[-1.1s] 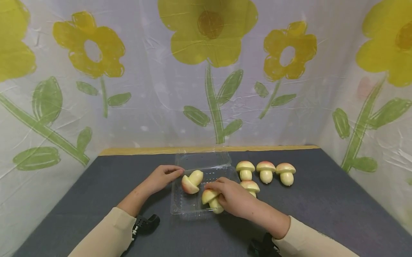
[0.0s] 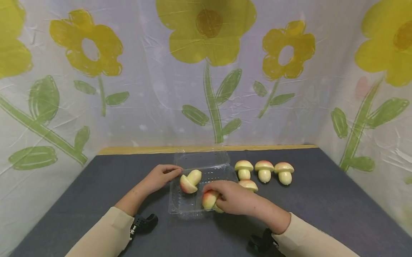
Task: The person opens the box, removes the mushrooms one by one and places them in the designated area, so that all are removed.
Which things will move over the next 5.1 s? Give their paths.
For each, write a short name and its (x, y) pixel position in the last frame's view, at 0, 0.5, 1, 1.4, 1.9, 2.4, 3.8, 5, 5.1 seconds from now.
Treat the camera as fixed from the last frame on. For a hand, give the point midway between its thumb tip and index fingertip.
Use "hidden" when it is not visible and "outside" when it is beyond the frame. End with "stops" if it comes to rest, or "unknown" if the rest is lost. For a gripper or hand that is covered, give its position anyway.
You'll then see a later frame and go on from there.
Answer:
cream toy mushroom with reddish cap: (211, 201) (213, 198) (207, 202) (206, 202) (213, 197) (217, 188) (270, 188) (269, 192) (269, 192)
right hand: (207, 195) (208, 193) (207, 195) (203, 195) (206, 195) (211, 184) (265, 185) (258, 177) (253, 172)

